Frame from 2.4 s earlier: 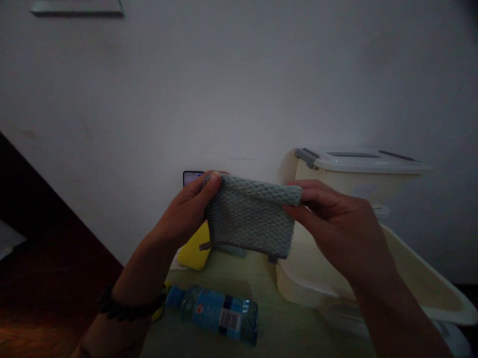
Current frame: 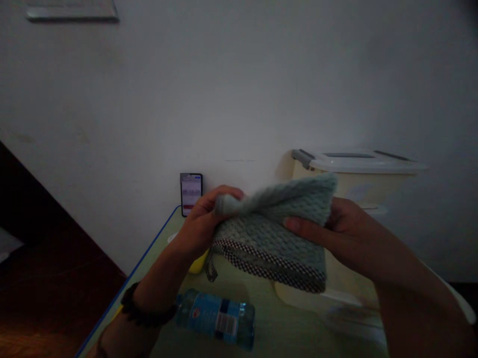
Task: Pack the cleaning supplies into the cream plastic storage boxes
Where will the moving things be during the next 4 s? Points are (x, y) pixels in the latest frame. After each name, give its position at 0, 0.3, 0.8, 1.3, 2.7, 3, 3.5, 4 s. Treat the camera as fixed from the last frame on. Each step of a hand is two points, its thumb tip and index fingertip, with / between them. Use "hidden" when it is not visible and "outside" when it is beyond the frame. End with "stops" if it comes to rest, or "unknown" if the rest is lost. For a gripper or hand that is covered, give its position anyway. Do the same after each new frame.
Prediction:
green cloth with checkered trim: (275, 231) (270, 228) (264, 247) (263, 233) (286, 225) (322, 235) (306, 257) (301, 254)
left hand: (242, 206)/(242, 203) (235, 214)/(234, 204) (226, 228)/(228, 235) (215, 217)/(228, 218) (278, 231)/(270, 216) (282, 242)/(283, 228) (281, 247)/(283, 246) (280, 245)/(283, 242)
right hand: (284, 224)/(275, 223) (292, 224)/(274, 212) (298, 227)/(280, 246) (300, 219)/(276, 228) (299, 228)/(286, 220) (326, 234)/(317, 232) (309, 257)/(301, 247) (326, 271)/(311, 267)

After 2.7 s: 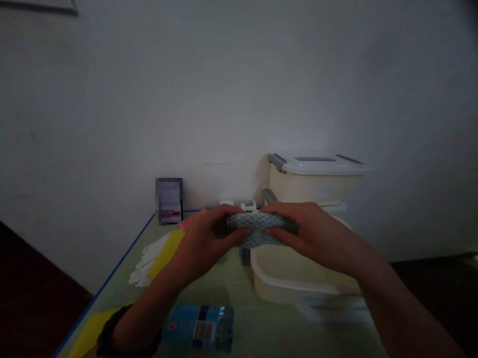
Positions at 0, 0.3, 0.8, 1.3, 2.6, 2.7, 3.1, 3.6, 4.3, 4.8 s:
green cloth with checkered trim: (260, 228) (295, 234) (284, 255) (279, 253) (271, 257) stops
green cloth with checkered trim: hidden hidden hidden hidden hidden (223, 254) (226, 233) (227, 230) (248, 242) (251, 252)
left hand: (252, 233)/(246, 220) (258, 243)/(259, 230) (257, 248)/(260, 247) (256, 247)/(260, 244) unknown
right hand: (271, 229)/(261, 222) (297, 232)/(290, 231) (286, 255)/(280, 246) (300, 266)/(287, 265) (250, 269)/(241, 251) (251, 263)/(242, 246) (251, 235)/(243, 218) (246, 221)/(255, 231) (267, 199)/(269, 203) (259, 216)/(261, 209)

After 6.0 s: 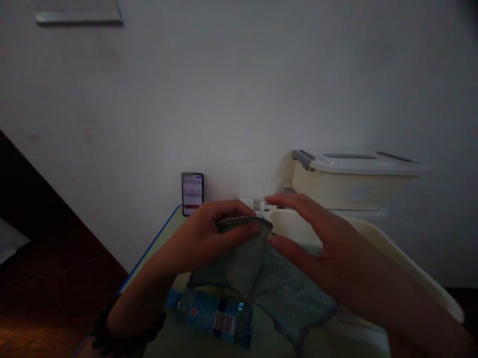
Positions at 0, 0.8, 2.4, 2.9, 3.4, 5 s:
green cloth with checkered trim: (263, 275) (287, 259) (258, 244) (263, 233) (264, 232) (234, 298)
left hand: (258, 229)/(259, 231) (243, 207)/(238, 211) (200, 188)/(206, 194) (211, 190)/(211, 185) (192, 166)/(200, 180) unknown
right hand: (272, 235)/(264, 204) (309, 198)/(309, 198) unknown

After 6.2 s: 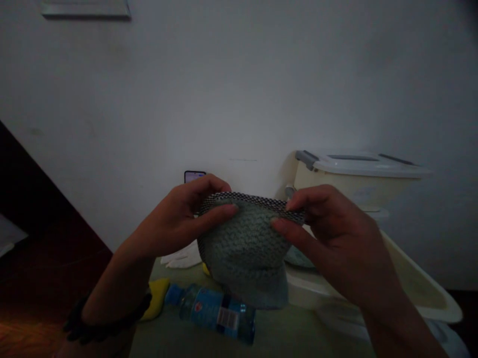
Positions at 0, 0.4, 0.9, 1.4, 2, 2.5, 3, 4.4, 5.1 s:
green cloth with checkered trim: (245, 249) (242, 254) (236, 260) (201, 223) (241, 243) (249, 248) (252, 237) (271, 236) (289, 236)
left hand: (234, 208)/(230, 201) (239, 226)/(236, 214) (245, 221)/(244, 223) (177, 155)/(177, 164) (250, 240)/(243, 214) (242, 228)/(240, 216) (238, 212)/(249, 205) (261, 244)/(256, 236) (234, 251)/(237, 237)
right hand: (278, 222)/(289, 211) (272, 229)/(276, 226) (251, 253)/(250, 227) (270, 281)/(262, 271) (276, 228)/(278, 230) (278, 236)/(289, 233) (280, 221)/(286, 217) (325, 195)/(318, 192) (353, 177)/(347, 177)

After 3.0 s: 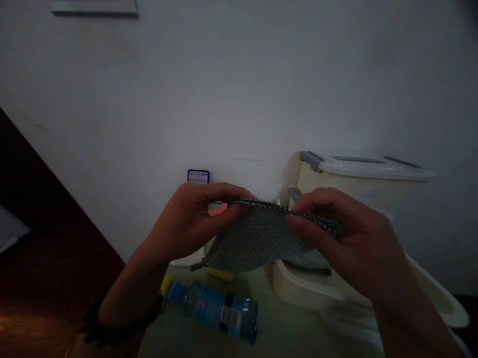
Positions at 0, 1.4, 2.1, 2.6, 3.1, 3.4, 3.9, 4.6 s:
green cloth with checkered trim: (258, 236) (276, 235) (294, 236) (286, 244) (278, 247) (249, 256) (280, 225) (263, 237)
left hand: (244, 210)/(255, 204) (266, 243)/(261, 235) (238, 250)/(241, 236) (241, 269)/(246, 239) (254, 206)/(264, 206) (242, 185)/(246, 186) (243, 212)/(247, 203) (242, 199)/(241, 194)
right hand: (286, 220)/(293, 217) (332, 195)/(325, 192) (360, 178)/(353, 178) (317, 194)/(311, 196) (334, 171)/(307, 183) (293, 197)/(275, 196) (295, 228)/(275, 227) (302, 201)/(295, 190)

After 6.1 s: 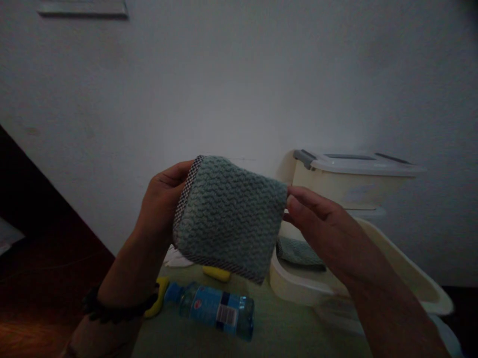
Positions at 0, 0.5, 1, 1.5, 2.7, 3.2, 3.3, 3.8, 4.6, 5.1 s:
green cloth with checkered trim: (230, 217) (255, 208) (250, 212) (254, 212) (270, 233) (267, 230) (266, 225) (270, 216) (265, 232) (275, 229)
left hand: (213, 181)/(211, 172) (221, 185)/(218, 188) (218, 185)/(209, 185) (224, 191)/(216, 170) (223, 220)/(233, 215) (226, 213)/(234, 228) (220, 201)/(237, 228) (251, 218)/(253, 211) (258, 230)/(262, 223) (262, 232)/(261, 215)
right hand: (280, 201)/(265, 189) (284, 201)/(280, 185) (285, 199)/(279, 190) (285, 198)/(301, 189) (297, 222)/(282, 217) (334, 195)/(309, 227) (297, 215)/(294, 215) (286, 219)/(284, 203) (266, 234)/(263, 225) (292, 220)/(285, 213)

